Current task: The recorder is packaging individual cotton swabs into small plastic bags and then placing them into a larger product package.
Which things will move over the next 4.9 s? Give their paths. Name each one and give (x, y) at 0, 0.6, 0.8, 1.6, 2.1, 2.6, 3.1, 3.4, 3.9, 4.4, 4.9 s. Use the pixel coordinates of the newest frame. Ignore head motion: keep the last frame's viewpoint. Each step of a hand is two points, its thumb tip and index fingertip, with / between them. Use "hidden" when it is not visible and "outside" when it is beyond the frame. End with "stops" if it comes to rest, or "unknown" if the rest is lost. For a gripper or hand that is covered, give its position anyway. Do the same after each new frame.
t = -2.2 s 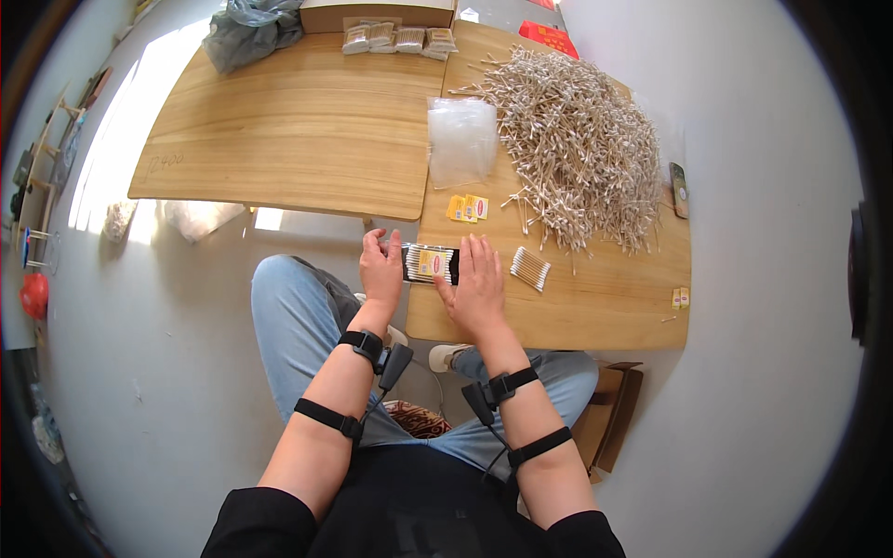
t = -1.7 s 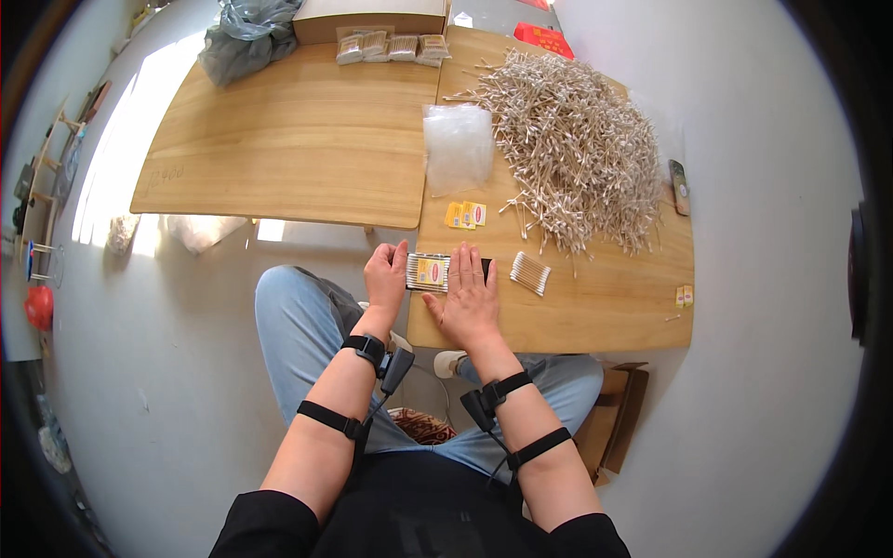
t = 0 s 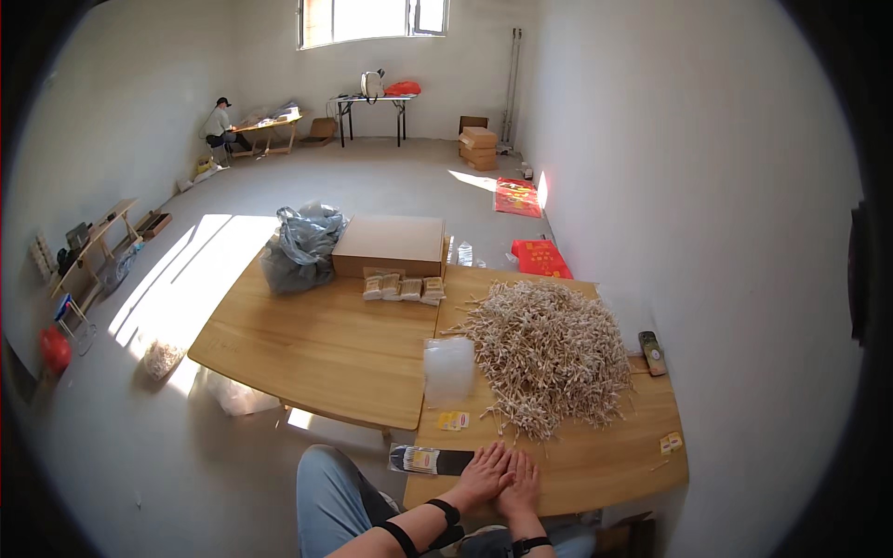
left hand: (512, 475)/(508, 451) (505, 489)/(499, 463) stops
right hand: (500, 475)/(513, 454) (494, 490)/(506, 466) (518, 475)/(532, 457) (510, 453)/(514, 452) (509, 479)/(520, 460) (496, 483)/(509, 459) (498, 483)/(510, 458) (503, 481)/(512, 459) (518, 487)/(514, 487) (518, 484)/(515, 484) (515, 486)/(525, 476)

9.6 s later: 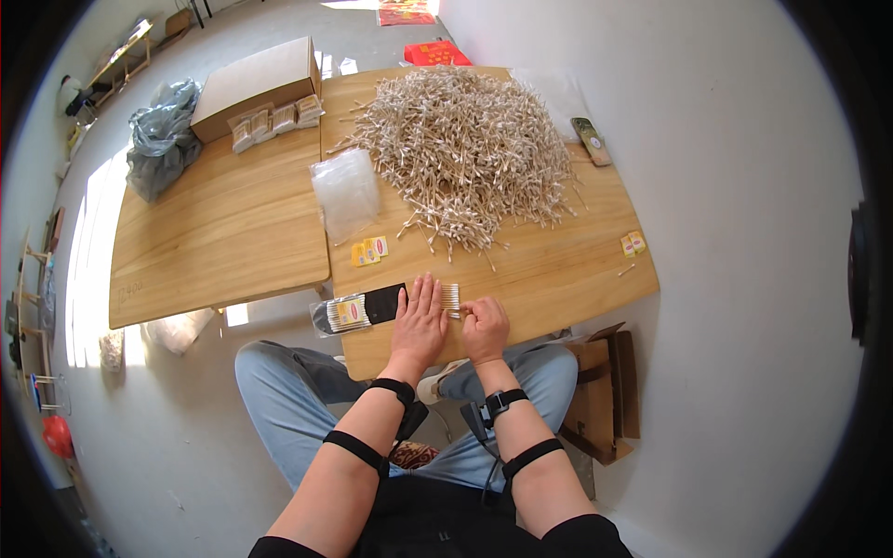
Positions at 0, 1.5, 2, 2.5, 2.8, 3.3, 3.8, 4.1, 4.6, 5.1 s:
clear swab bag with yellow label: (343, 314) (343, 314) (343, 314) (343, 314) (343, 314) (343, 314) (361, 312) stops
aligned row of cotton swabs: (446, 300) (446, 299) (447, 300) (446, 294) (446, 294) (423, 297) (399, 300) (396, 301) (392, 304) (389, 306)
right hand: (472, 312)/(465, 309) (469, 308)/(461, 295) (470, 310)/(463, 295) (450, 313)/(453, 281) (447, 312)/(454, 278) unknown

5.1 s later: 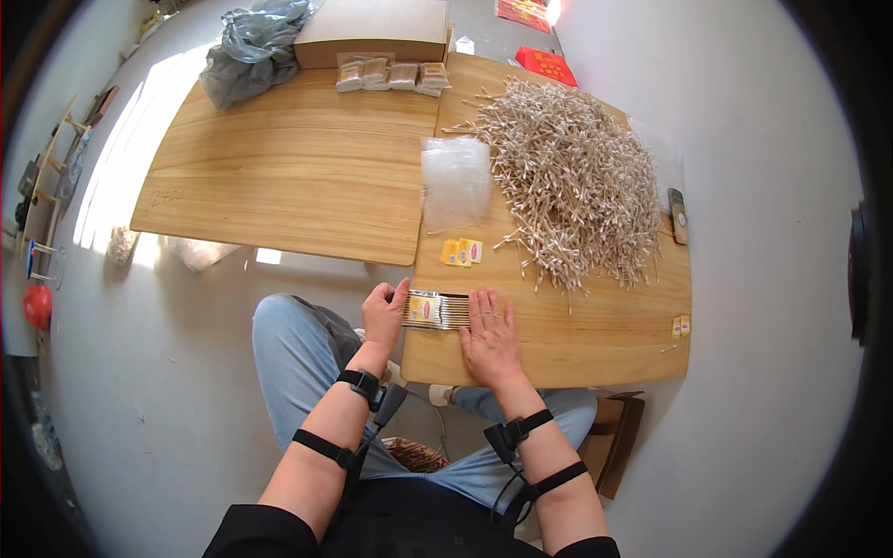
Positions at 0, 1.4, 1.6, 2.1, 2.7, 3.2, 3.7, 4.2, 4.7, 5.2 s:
left hand: (406, 279)/(396, 301) (393, 280)/(402, 298) (395, 281)/(401, 302) (390, 283)/(402, 298) (381, 290)/(395, 300) (391, 304)/(398, 309) (387, 311)/(376, 311) (403, 317)/(391, 315) stops
right hand: (461, 329)/(475, 293) (442, 335)/(468, 292) unknown

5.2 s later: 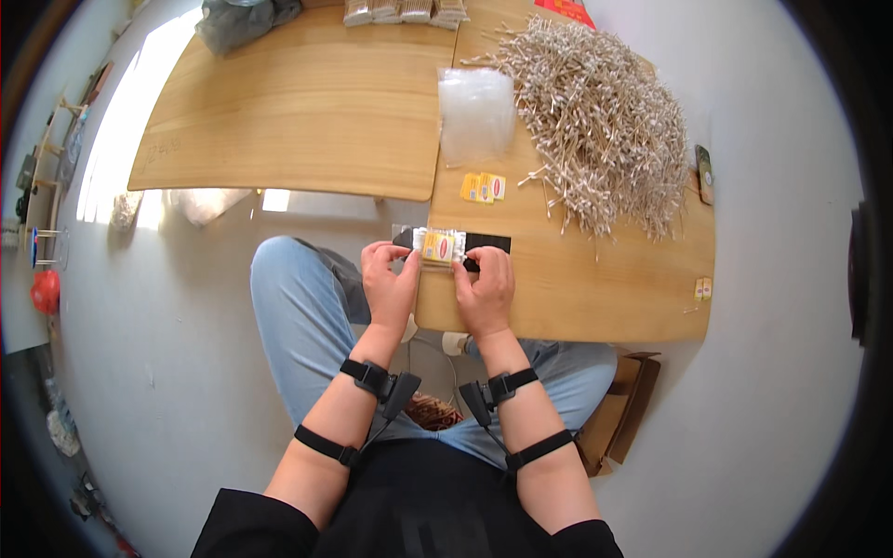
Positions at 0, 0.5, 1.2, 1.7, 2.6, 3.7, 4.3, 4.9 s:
loose handful of cotton swabs: hidden hidden hidden hidden hidden (633, 207) (635, 219) (594, 232)
left hand: (416, 254)/(407, 252) (408, 214)/(416, 237) (398, 218)/(405, 243) (408, 230)/(418, 243) (405, 243)/(411, 251) (502, 291)/(514, 268) (506, 289)/(518, 268) (511, 288)/(518, 263)
right hand: (458, 265)/(470, 255) (442, 275)/(475, 226) (443, 284)/(477, 236) (439, 286)/(472, 237) (441, 293)/(467, 249) (602, 213)/(608, 192) (621, 208)/(620, 204) (560, 271)/(571, 266)

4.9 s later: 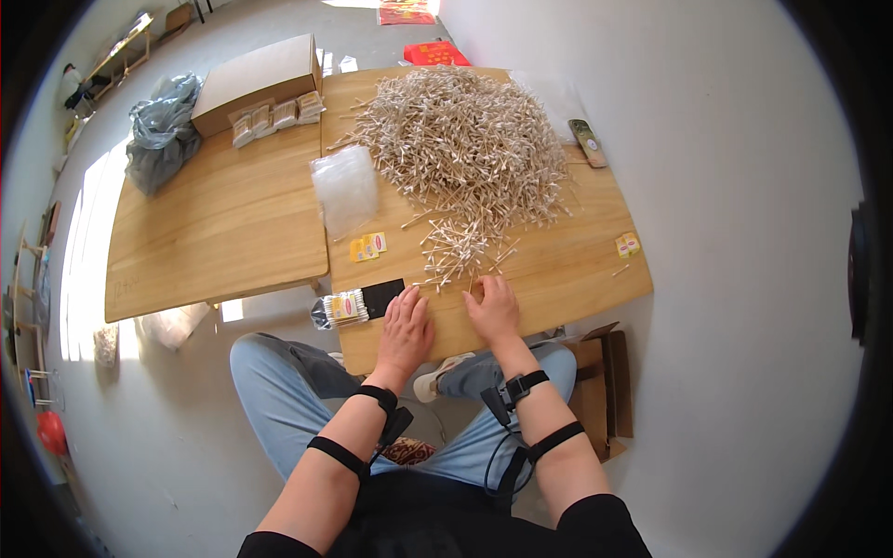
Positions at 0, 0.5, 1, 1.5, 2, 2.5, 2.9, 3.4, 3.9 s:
small bunch of cotton swabs: hidden hidden (437, 301) (431, 306) (431, 309) (433, 309) (434, 311) (424, 313) (422, 313)
right hand: (470, 292)/(478, 283) (434, 288)/(444, 282) (449, 307)/(450, 304) (440, 301)/(440, 296) (442, 307)/(444, 301) (455, 298)/(457, 298) (459, 297)/(461, 296) (433, 305)/(435, 304) (424, 286)/(428, 283)

